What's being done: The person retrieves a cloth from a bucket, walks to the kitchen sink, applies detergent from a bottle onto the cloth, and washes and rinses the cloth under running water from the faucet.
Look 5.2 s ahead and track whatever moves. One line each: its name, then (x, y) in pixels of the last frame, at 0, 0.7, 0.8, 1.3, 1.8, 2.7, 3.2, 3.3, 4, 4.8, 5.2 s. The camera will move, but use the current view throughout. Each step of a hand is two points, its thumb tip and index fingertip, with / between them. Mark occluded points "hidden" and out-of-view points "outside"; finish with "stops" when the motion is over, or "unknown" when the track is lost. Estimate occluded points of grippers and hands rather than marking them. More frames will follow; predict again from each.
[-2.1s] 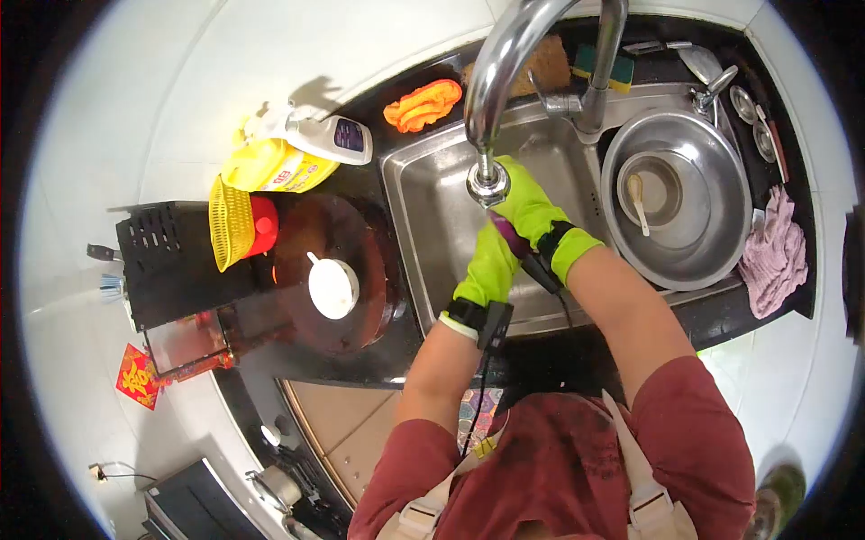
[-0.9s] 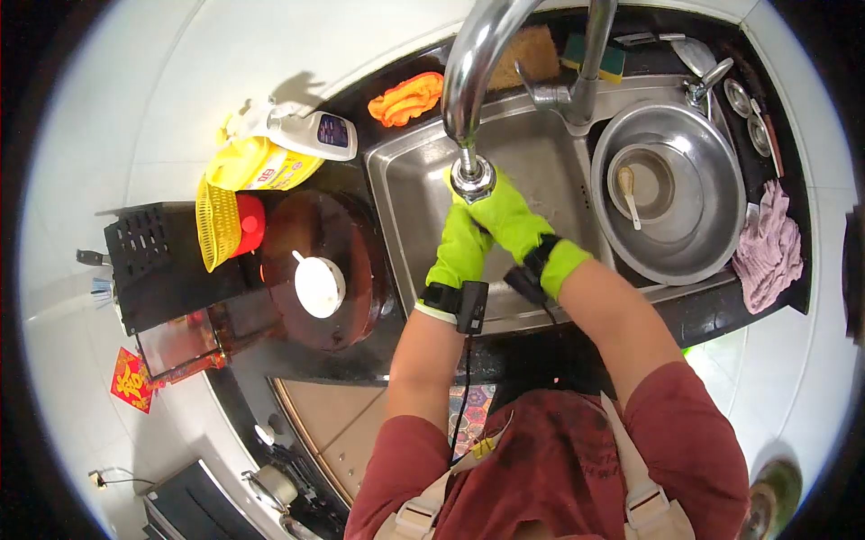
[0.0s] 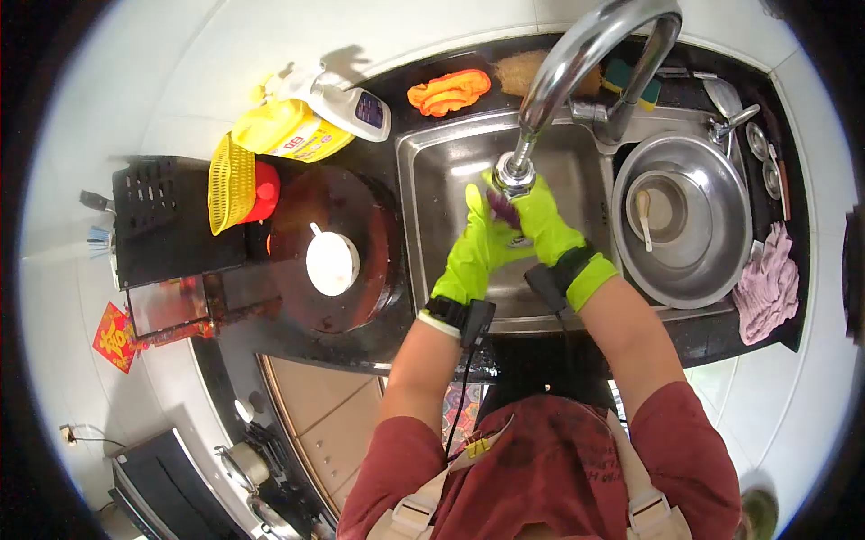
purple cloth: (503, 207) (498, 221) (505, 225) (504, 226) (504, 221) (497, 219) (441, 256) (476, 263) (503, 262) (530, 272) (535, 265)
left hand: (483, 181)/(504, 174) (442, 173)/(448, 174) (339, 129)/(342, 128) (263, 79)/(268, 91) (264, 95)/(260, 99) (256, 103)/(267, 104) (450, 227)/(474, 219) (449, 229)/(481, 223) (466, 233)/(500, 229) (512, 234)/(522, 234) (533, 237)/(522, 243)
right hand: (499, 174)/(496, 170) (514, 186)/(511, 180) (514, 192)/(513, 189) (512, 194)/(514, 198) (520, 195)/(521, 182) (510, 205)/(509, 188) (479, 226)/(471, 223) (477, 233)/(468, 234) (510, 219)/(496, 218) (503, 228)/(517, 231) (520, 216)/(531, 221)

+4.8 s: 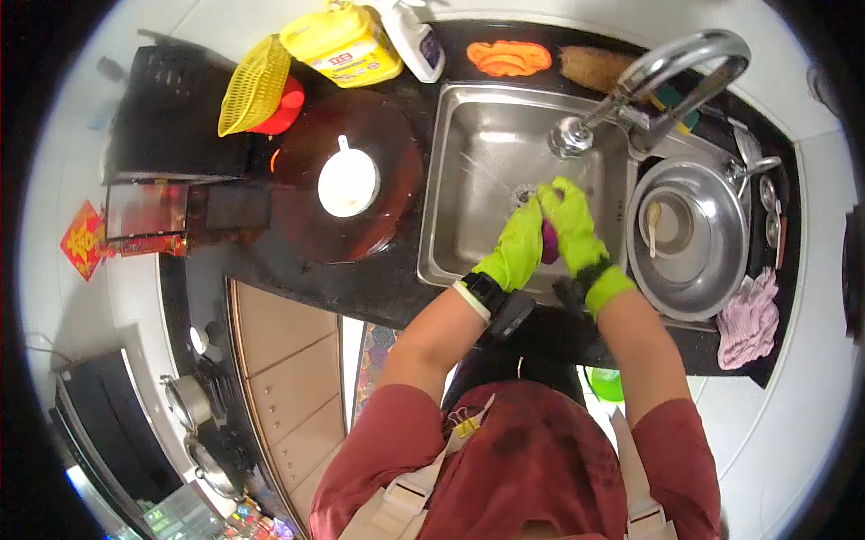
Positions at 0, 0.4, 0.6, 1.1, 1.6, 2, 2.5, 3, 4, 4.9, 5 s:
purple cloth: (549, 242) (552, 238) (540, 232) (517, 247) (552, 219) (545, 195) (515, 173) (561, 160) (551, 194) (525, 174) (526, 167)
left hand: (542, 200)/(550, 203) (558, 210)/(544, 214) (552, 212)/(552, 193) (487, 187)/(546, 191) (531, 181)/(562, 191) (529, 170)/(532, 174) (471, 153)/(500, 155) (555, 135)/(568, 135) (556, 180)/(555, 175) (499, 142)/(514, 148) (516, 150)/(543, 157)
right hand: (535, 192)/(545, 200) (550, 187)/(557, 195) (547, 204)/(539, 202) (529, 242)/(525, 212) (534, 217)/(538, 198) (551, 162)/(546, 161) (539, 164)/(540, 143) (619, 137)/(631, 110) (610, 64)/(613, 51) (570, 149)/(549, 141) (535, 135)/(533, 135)

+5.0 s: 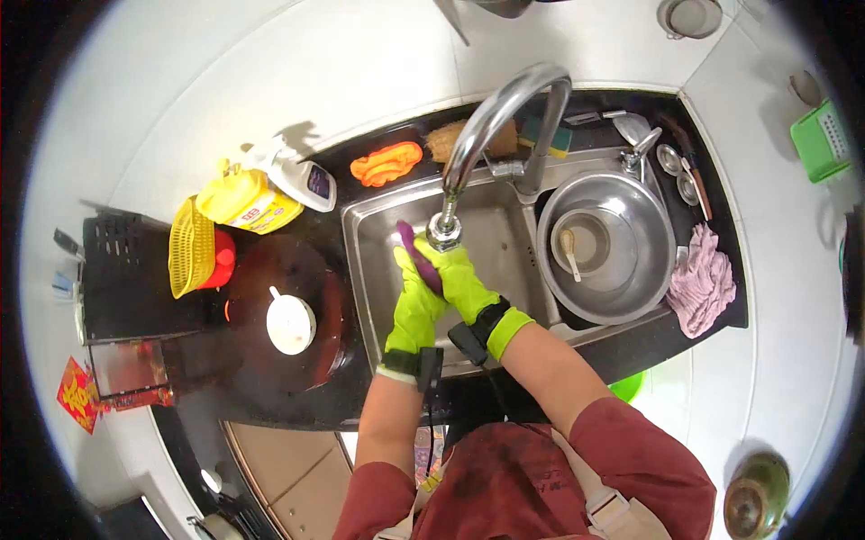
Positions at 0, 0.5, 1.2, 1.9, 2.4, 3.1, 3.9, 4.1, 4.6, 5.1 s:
purple cloth: (423, 263) (447, 284) (458, 264) (453, 270) (469, 254) (433, 257) (455, 284) (457, 261) (435, 274) (468, 252)
left hand: (411, 252)/(434, 248) (430, 256)/(447, 255) (440, 231)/(451, 234) (395, 248)/(411, 264) (438, 230)/(451, 227) (384, 251)/(403, 237) (451, 250)/(448, 239) (458, 257)/(459, 257) (416, 291)/(411, 289) (431, 235)/(448, 226)
right hand: (419, 234)/(420, 233) (422, 237)/(426, 237) (478, 268)/(473, 258) (476, 243)/(469, 238) (477, 298)/(467, 294) (457, 240)/(459, 232) (489, 257)/(464, 262) (468, 231)/(433, 241) (456, 235)/(446, 220) (471, 258)/(477, 213)

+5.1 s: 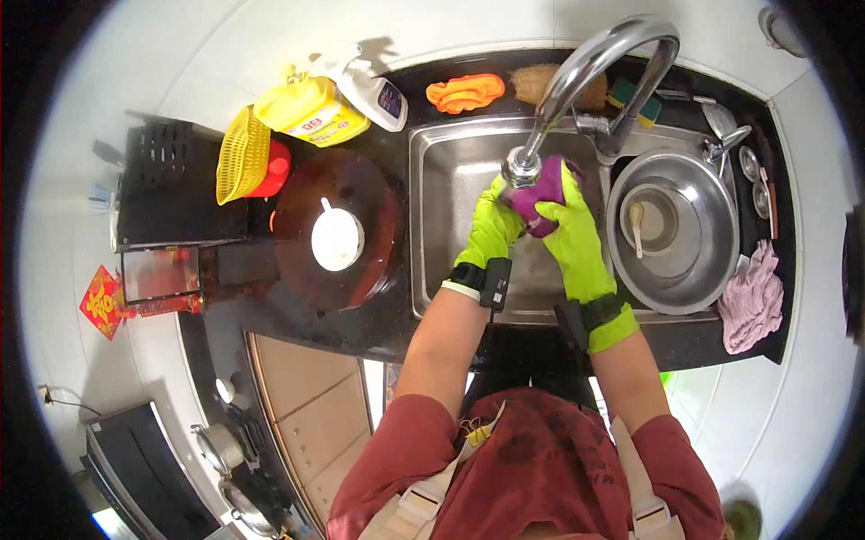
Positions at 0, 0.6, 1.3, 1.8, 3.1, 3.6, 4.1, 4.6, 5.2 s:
purple cloth: (539, 197) (504, 210) (500, 199) (509, 203) (472, 197) (542, 180) (524, 197) (507, 183) (507, 206)
left hand: (504, 171)/(522, 167) (478, 177)/(497, 181) (483, 173)/(509, 179) (480, 163)/(514, 167) (443, 188)/(441, 189) (496, 161)/(515, 159) (507, 186)/(511, 182) (484, 166)/(500, 156) (498, 181)/(499, 184)
right hand: (544, 203)/(557, 159) (536, 187)/(506, 184) (483, 201)/(492, 200) (525, 162)/(527, 144) (519, 171)/(511, 165) (504, 208)/(498, 194) (540, 174)/(535, 163) (545, 222)/(542, 215) (529, 194)/(529, 187)

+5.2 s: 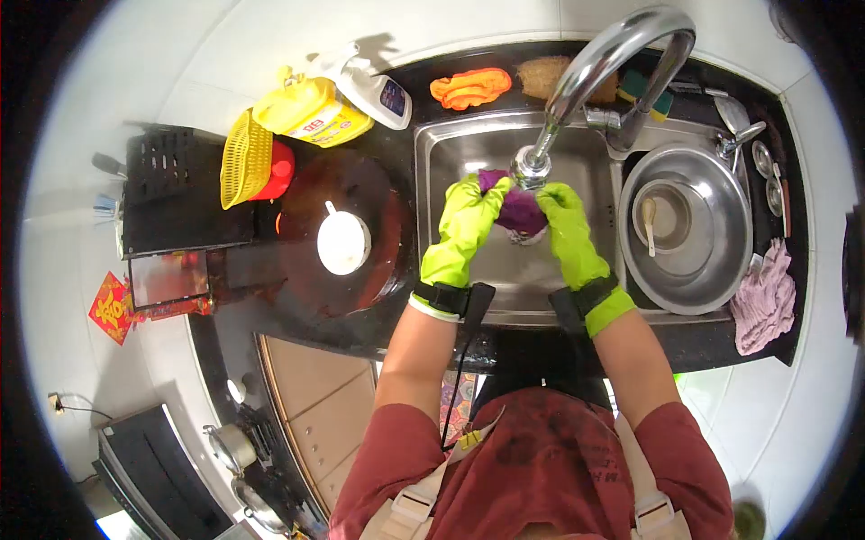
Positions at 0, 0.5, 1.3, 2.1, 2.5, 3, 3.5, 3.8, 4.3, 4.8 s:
purple cloth: (516, 207) (507, 197) (504, 199) (501, 196) (534, 209) (478, 226) (432, 273) (435, 271) (427, 273) (417, 256)
left hand: (506, 182)/(508, 184) (486, 165)/(514, 162) (477, 167)/(506, 166) (480, 155)/(520, 156) (520, 162)/(538, 165) (461, 227)/(466, 221) (434, 282)/(438, 276) (443, 293)/(445, 293) (436, 314)/(437, 301) (408, 252)/(420, 242)
right hand: (539, 193)/(539, 185) (539, 181)/(528, 175) (483, 208)/(489, 203) (504, 222)/(493, 175) (514, 173)/(518, 157) (511, 204)/(512, 189) (278, 115)/(271, 95) (265, 82)/(265, 80) (263, 86)/(265, 82) (302, 117)/(295, 118)

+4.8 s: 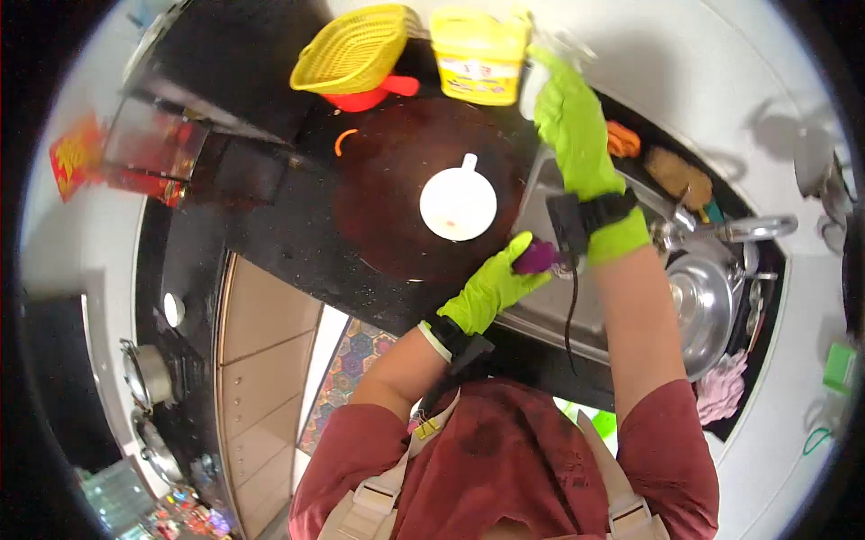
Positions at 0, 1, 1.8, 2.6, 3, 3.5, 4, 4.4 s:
purple cloth: (537, 256) (605, 289) (588, 281) (603, 312) (609, 297) (612, 285) (607, 301) (639, 300)
left hand: (536, 250)/(540, 244) (619, 268)/(623, 270) (604, 256)/(610, 267) (611, 301)/(615, 290) (618, 274)/(624, 274) (618, 285)/(620, 279) (609, 290)/(610, 284) (638, 252)/(661, 283)
right hand: (558, 73)/(542, 64) (613, 262)/(598, 258) (591, 274)/(600, 268) (615, 276)/(616, 278) (629, 262)/(629, 267) (615, 282)/(612, 281) (629, 265)/(624, 273) (629, 321)/(645, 285)

